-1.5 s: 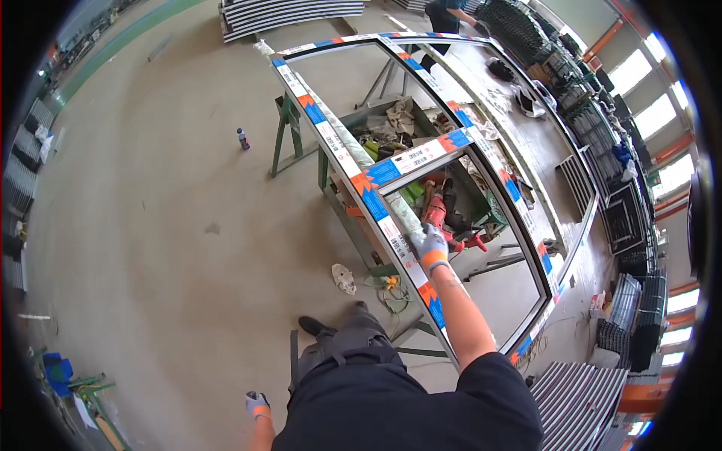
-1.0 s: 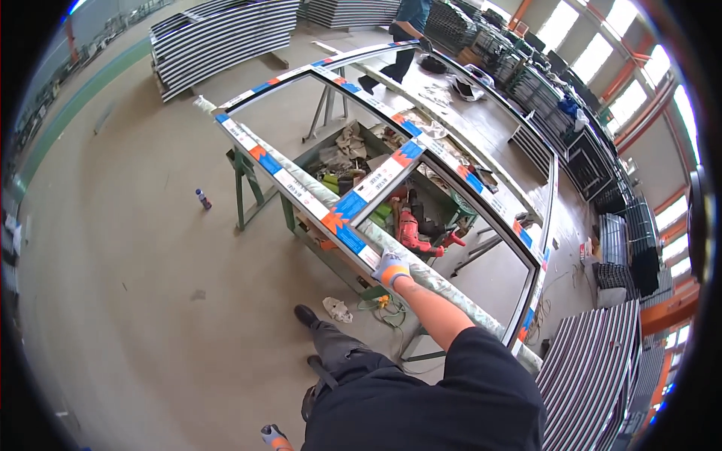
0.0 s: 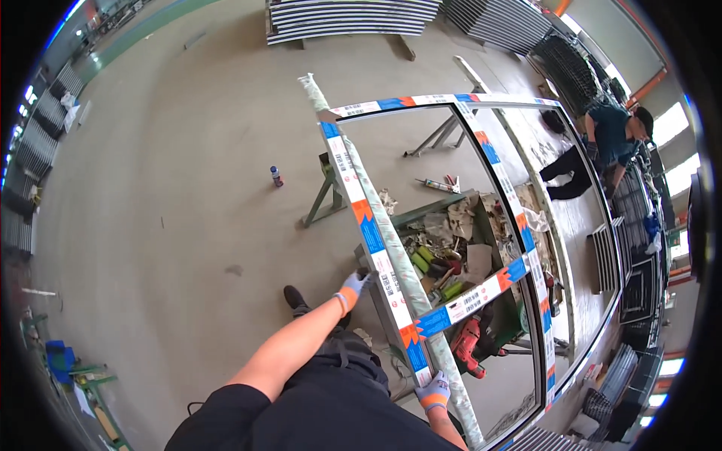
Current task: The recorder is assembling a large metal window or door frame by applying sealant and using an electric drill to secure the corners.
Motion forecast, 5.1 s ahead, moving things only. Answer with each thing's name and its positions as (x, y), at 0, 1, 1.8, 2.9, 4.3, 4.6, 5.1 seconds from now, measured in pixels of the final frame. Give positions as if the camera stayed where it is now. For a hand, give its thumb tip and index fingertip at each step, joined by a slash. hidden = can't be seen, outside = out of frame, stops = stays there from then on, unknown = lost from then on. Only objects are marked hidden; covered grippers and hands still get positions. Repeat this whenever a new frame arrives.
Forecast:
large metal window frame with blue, orange and white tape: (526, 262) (519, 231) (405, 26) outside outside outside outside
left hand: (375, 272)/(374, 274) (393, 264)/(389, 268) (298, 78)/(303, 92) outside outside outside outside
right hand: (418, 387)/(437, 373) (423, 380)/(441, 369) (326, 153)/(357, 143) (278, 4)/(287, 1) outside outside outside

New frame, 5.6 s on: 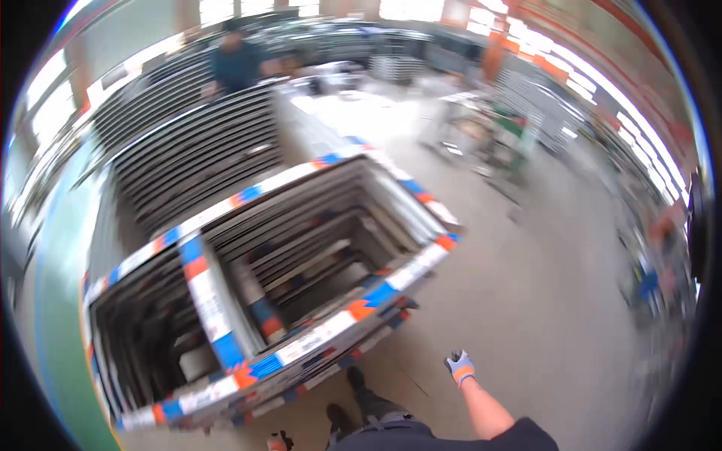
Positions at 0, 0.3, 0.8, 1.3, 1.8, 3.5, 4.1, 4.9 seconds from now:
left hand: (280, 433)/(284, 434) (308, 399)/(308, 403) (383, 352)/(385, 362) (445, 308)/(444, 315) (525, 229)/(521, 230) (539, 177)/(537, 178) (543, 158)/(541, 160) (541, 136)/(541, 137)
right hand: (440, 365)/(445, 360) outside (466, 429)/(465, 432) (523, 352)/(524, 358) (530, 346)/(527, 350) (579, 204)/(579, 204) (574, 183)/(573, 185) (560, 143)/(560, 145)

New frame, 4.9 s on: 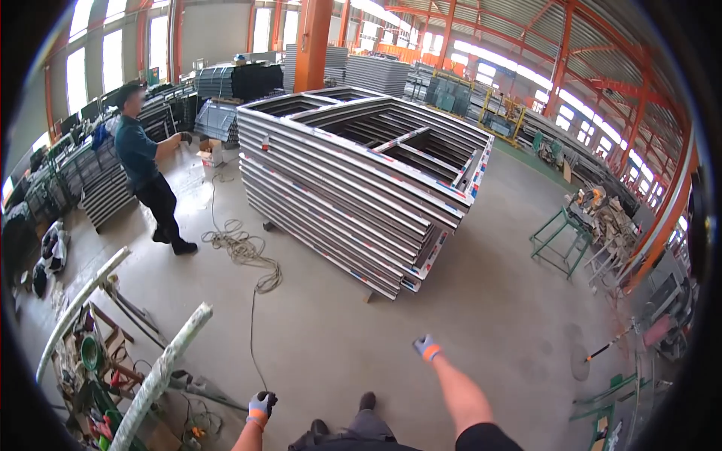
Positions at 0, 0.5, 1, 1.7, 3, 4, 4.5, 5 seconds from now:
large metal window frame with blue, orange and white tape: (367, 116) (383, 112) (360, 123) (281, 230) hidden hidden hidden hidden
left hand: (272, 395)/(275, 396) outside (319, 387)/(320, 388) (334, 427)/(345, 416) unknown
right hand: (414, 342)/(421, 340) (435, 205)/(447, 194) (434, 220)/(446, 214) (452, 249)/(446, 247) (286, 425)/(268, 422) unknown

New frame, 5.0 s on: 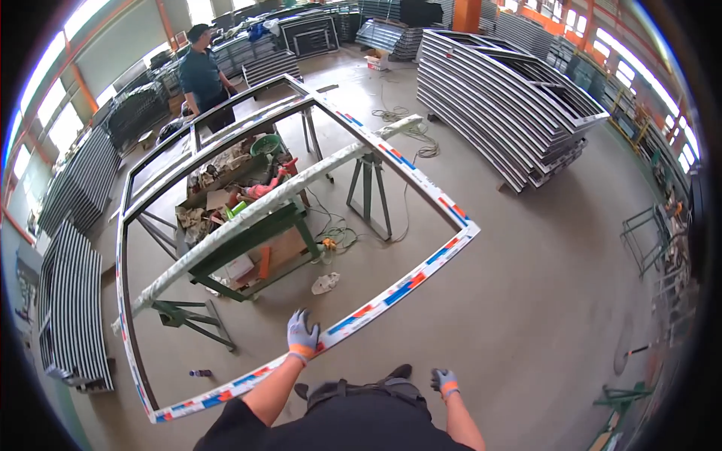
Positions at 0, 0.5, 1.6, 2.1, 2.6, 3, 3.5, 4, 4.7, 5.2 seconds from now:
large metal window frame with blue, orange and white tape: (254, 197) (277, 189) (259, 166) (246, 166) (253, 156) (248, 166) (250, 177) stops
caulking gun with red handle and white sealant tube: hidden hidden hidden (282, 164) (282, 164) (282, 164) (282, 164) (279, 174) (281, 181) (274, 135)
left hand: (313, 326)/(304, 312) (416, 247)/(406, 238) (403, 203)/(391, 203) (389, 199)/(385, 207) (368, 151)/(364, 155) (344, 145)/(342, 153) (333, 151)/(337, 158) (349, 148)/(352, 155) (351, 142)/(352, 145) (342, 145)/(344, 153)
right hand: (434, 369)/(432, 370) (521, 335)/(521, 339) (582, 106)/(580, 100) (526, 45)/(527, 35) unknown

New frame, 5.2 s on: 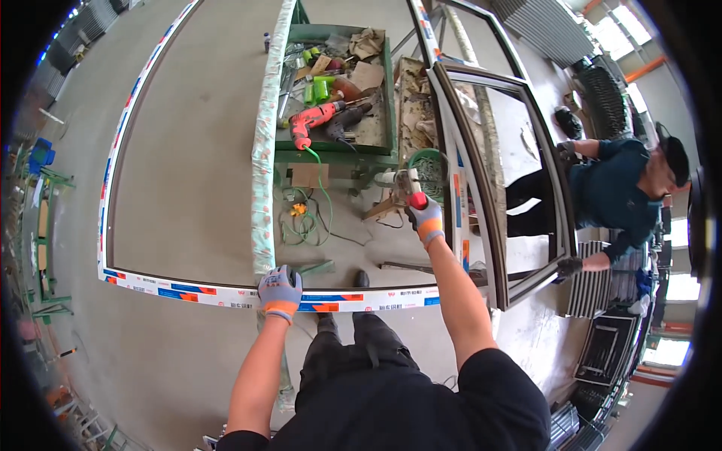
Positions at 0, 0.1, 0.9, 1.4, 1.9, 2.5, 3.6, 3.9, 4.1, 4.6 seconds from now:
caulking gun with red handle and white sealant tube: (406, 186) (426, 198) (473, 360) (495, 403) (503, 395) (517, 392) (540, 264) (535, 198) (525, 152) (500, 91)
left hand: (295, 274)/(283, 267) (301, 269)/(289, 263) (471, 330)/(475, 327) (502, 373)/(499, 377) (504, 360)/(503, 367) (514, 358)/(510, 368) (432, 301)/(434, 285) stops
right hand: (407, 206)/(410, 206) (429, 227)/(433, 228) (457, 391)/(463, 381) (451, 441)/(472, 427) (468, 430)/(484, 415) (492, 428)/(498, 410) (523, 309)/(517, 299) (518, 231)/(506, 231) (509, 177)/(497, 182) (486, 109)/(477, 112)

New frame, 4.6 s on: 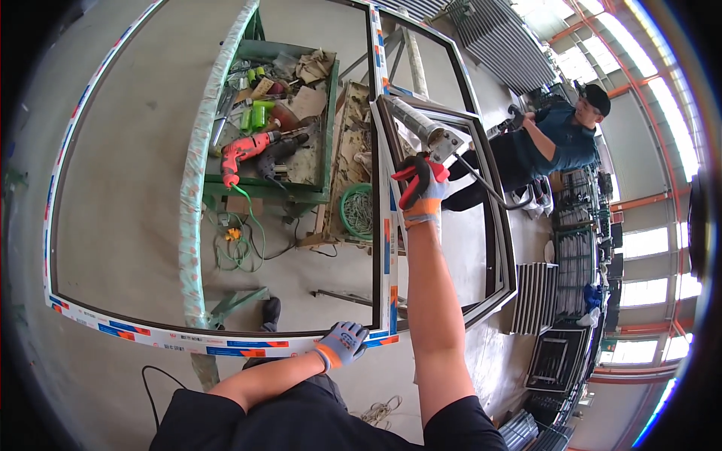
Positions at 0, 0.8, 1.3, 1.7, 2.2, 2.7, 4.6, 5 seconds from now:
caulking gun with red handle and white sealant tube: (438, 140) (471, 426) (440, 440) (439, 432) (441, 430) (441, 431) (307, 230) (293, 233)
left hand: (365, 346)/(366, 331) (348, 331)/(347, 313) (341, 318)/(340, 301) (337, 315)/(337, 298) (335, 316)/(335, 298) (338, 318)/(337, 300) (237, 328)/(227, 315) (247, 327)/(242, 317)
right hand: (420, 158)/(411, 161) outside/(460, 434) outside/(425, 447) outside/(419, 441) outside/(422, 442) outside/(424, 441) (300, 244)/(304, 244) (313, 230)/(312, 227)

